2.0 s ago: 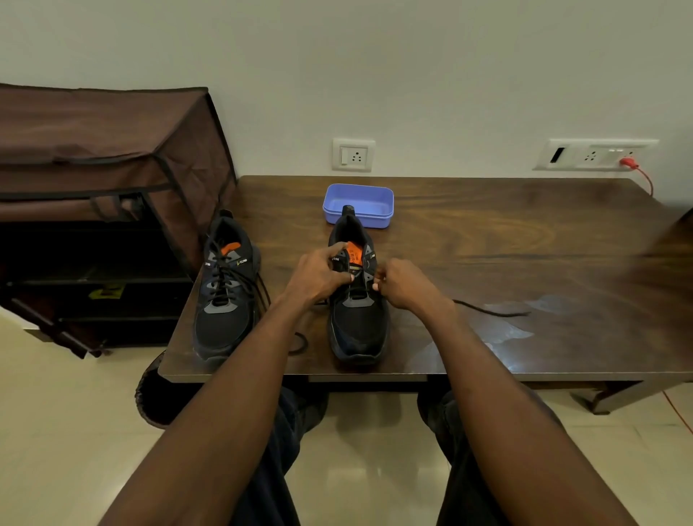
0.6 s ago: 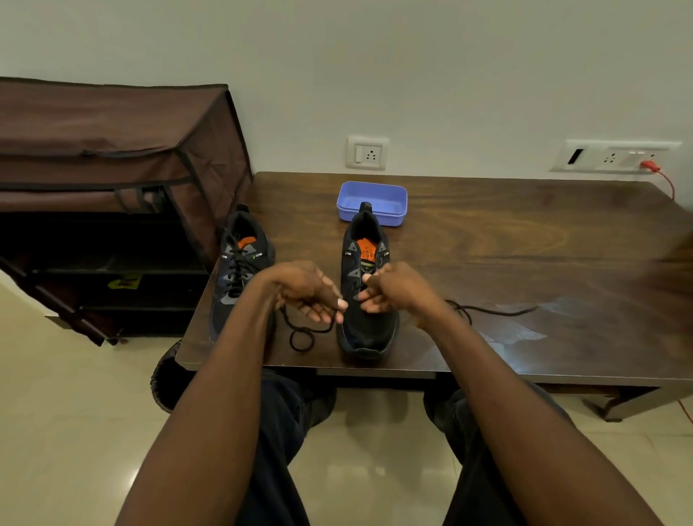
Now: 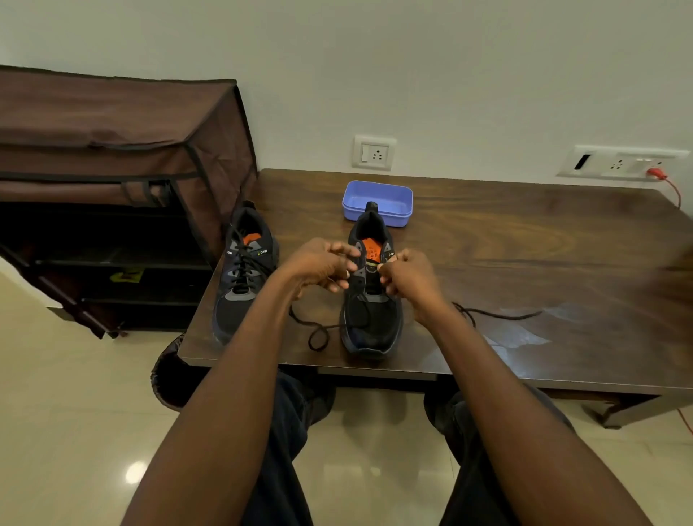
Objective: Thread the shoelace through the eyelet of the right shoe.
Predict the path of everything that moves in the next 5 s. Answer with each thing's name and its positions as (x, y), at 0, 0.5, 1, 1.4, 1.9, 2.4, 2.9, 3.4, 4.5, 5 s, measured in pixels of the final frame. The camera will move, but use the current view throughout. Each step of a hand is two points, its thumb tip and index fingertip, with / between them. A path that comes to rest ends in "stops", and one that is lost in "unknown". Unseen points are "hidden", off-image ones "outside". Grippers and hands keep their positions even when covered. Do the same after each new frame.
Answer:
black shoelace: (363, 291) (366, 284) (387, 265) (376, 274) (378, 273) (379, 273) (400, 283) (394, 282) (391, 281) (390, 277)
left hand: (345, 272)/(356, 260) (327, 266)/(348, 260) (332, 263)/(323, 265) (375, 265)/(376, 255) (298, 253)/(293, 251) (379, 262)/(380, 263) (367, 268)/(368, 268) (368, 268)/(366, 265) (378, 269)/(372, 269) (369, 265)/(376, 251)
right hand: (384, 270)/(385, 268) (360, 292)/(363, 299) (434, 235)/(430, 230) (380, 251)/(384, 256) (402, 266)/(399, 268) (388, 252)/(386, 254) (405, 258)/(407, 267) (391, 277)/(391, 280) (389, 281)/(390, 282) (393, 274)/(391, 278)

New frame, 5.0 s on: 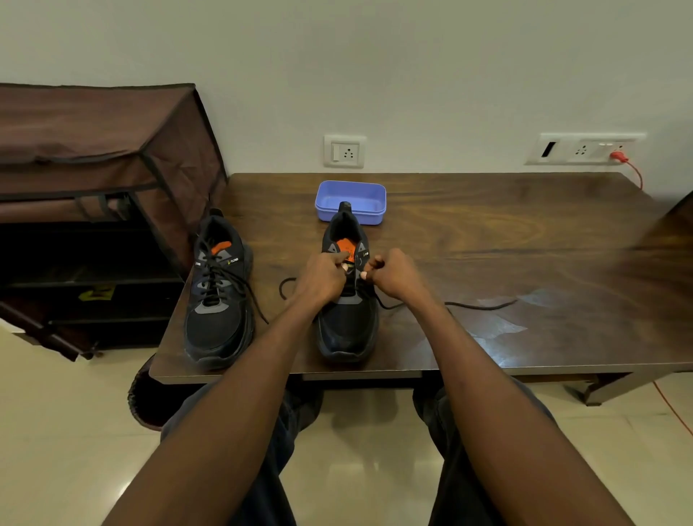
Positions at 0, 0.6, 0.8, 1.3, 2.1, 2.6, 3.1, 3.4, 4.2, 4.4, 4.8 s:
black shoelace: (365, 278) (387, 281) (369, 283) (370, 285) (383, 294) (393, 280) (390, 284) (377, 292) (373, 267) (360, 276) (373, 268)
left hand: (342, 267)/(349, 252) (337, 264)/(338, 241) (339, 266)/(340, 243) (339, 267)/(337, 243) (339, 264)/(338, 241) (336, 264)/(334, 238) (338, 265)/(337, 238) (323, 254)/(324, 256) (308, 257)/(313, 255) (317, 265)/(318, 262) (307, 270)/(310, 267)
right hand: (367, 274)/(366, 278) (458, 254)/(470, 246) (370, 273)/(366, 273) (370, 275)/(371, 283) (385, 263)/(382, 269) (423, 258)/(420, 260) (420, 266)/(422, 259) (362, 293)/(372, 298) (424, 257)/(422, 264) (365, 262)/(366, 241) (403, 254)/(398, 261)

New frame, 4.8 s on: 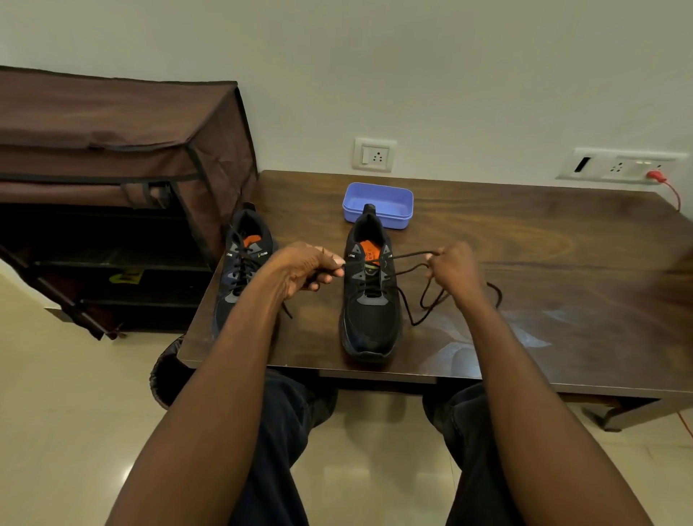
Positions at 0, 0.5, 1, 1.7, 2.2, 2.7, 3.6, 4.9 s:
black shoelace: (401, 271) (380, 275) (374, 274) (366, 279) (366, 279) (366, 276) (353, 269) (369, 278)
left hand: (336, 267)/(340, 265) (350, 264)/(355, 264) (345, 264)/(345, 263) (347, 278)/(350, 278) (349, 279)/(350, 276) (315, 248)/(322, 251) (250, 225)/(252, 215) (347, 270)/(348, 275)
right hand: (431, 259)/(425, 265) (390, 263)/(383, 272) (382, 265)/(373, 271) (366, 277)/(361, 278) (364, 273)/(362, 276) (378, 263)/(371, 253) (391, 262)/(376, 251) (381, 266)/(378, 251)

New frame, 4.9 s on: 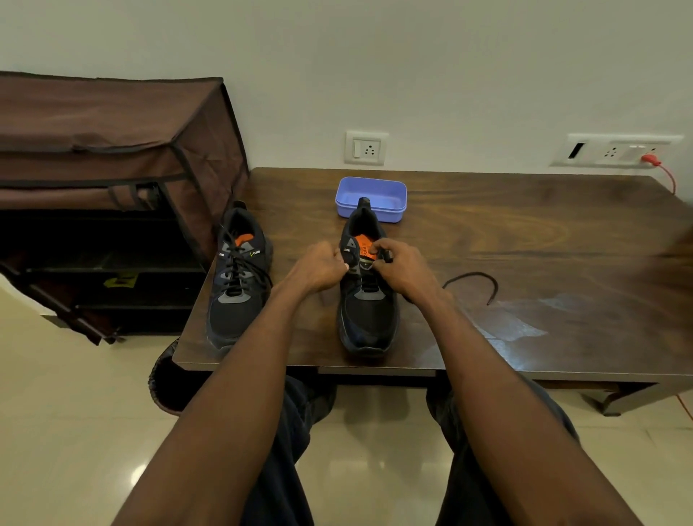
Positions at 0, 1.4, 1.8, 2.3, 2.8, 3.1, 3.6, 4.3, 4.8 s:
black shoelace: (363, 273) (386, 266) (381, 275) (365, 270) (375, 269) (360, 269) (358, 269) stops
left hand: (340, 266)/(342, 271) (358, 231)/(374, 249) (370, 249)/(374, 256) (353, 259)/(353, 258) (336, 260)/(341, 257) (355, 257)/(350, 261) (341, 261)/(341, 261) stops
right hand: (374, 261)/(371, 245) (397, 232)/(393, 231) (389, 238)/(394, 239) (374, 267)/(376, 237) (421, 261)/(416, 273) (359, 264)/(356, 256) (382, 255)/(374, 260) (362, 264)/(356, 268) (365, 263)/(359, 269)

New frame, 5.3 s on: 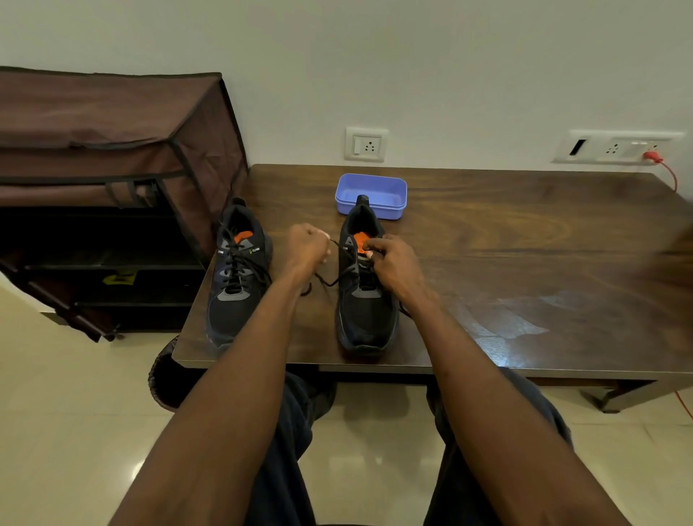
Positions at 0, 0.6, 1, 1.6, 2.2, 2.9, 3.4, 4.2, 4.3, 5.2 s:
black shoelace: (344, 265) (354, 268) (327, 272) (332, 264) (349, 269) (350, 291) (369, 272) (373, 267) stops
left hand: (318, 237)/(329, 239) (348, 260)/(346, 264) (274, 227)/(258, 210) (283, 227)/(284, 222) (339, 258)/(340, 266) (356, 300)/(350, 308) (348, 246)/(353, 232) (378, 261)/(377, 234) (373, 261)/(377, 256) (374, 254)/(379, 251)
right hand: (373, 251)/(364, 244) (382, 255)/(364, 245) (387, 255)/(366, 245) (387, 253)/(366, 244) (374, 253)/(368, 239) (360, 266)/(370, 276) (401, 226)/(401, 220) (382, 241)/(385, 244) (380, 238)/(385, 243) (383, 253)/(387, 242)

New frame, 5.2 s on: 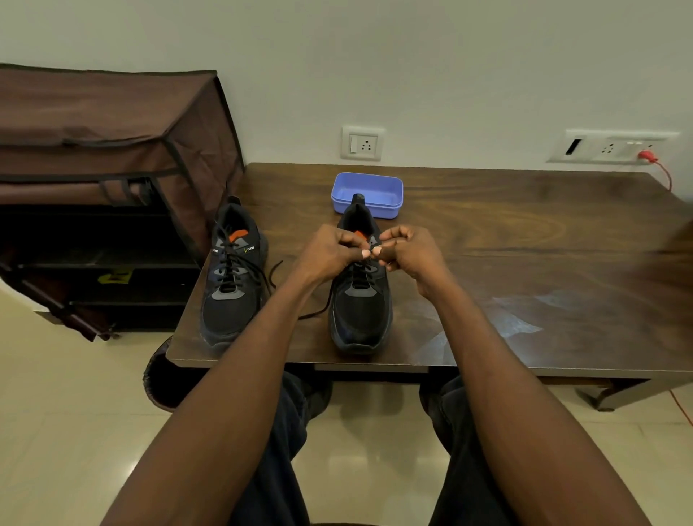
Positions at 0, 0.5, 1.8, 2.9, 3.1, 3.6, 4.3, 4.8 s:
black shoelace: (362, 265) (364, 268) (367, 265) (373, 260) (372, 260) (366, 263) (373, 262) (387, 250)
left hand: (368, 253)/(373, 250) (350, 243)/(352, 237) (358, 253)/(358, 243) (363, 247)/(349, 228) (362, 248)/(350, 228) (359, 243)/(361, 235) (357, 247)/(354, 232) (356, 248)/(352, 231)
right hand: (378, 252)/(382, 241) (387, 249)/(385, 245) (379, 259)/(375, 259) (380, 262)/(381, 269) (381, 261)/(379, 268) (382, 250)/(374, 255) (387, 252)/(388, 241) (492, 235)/(503, 233)

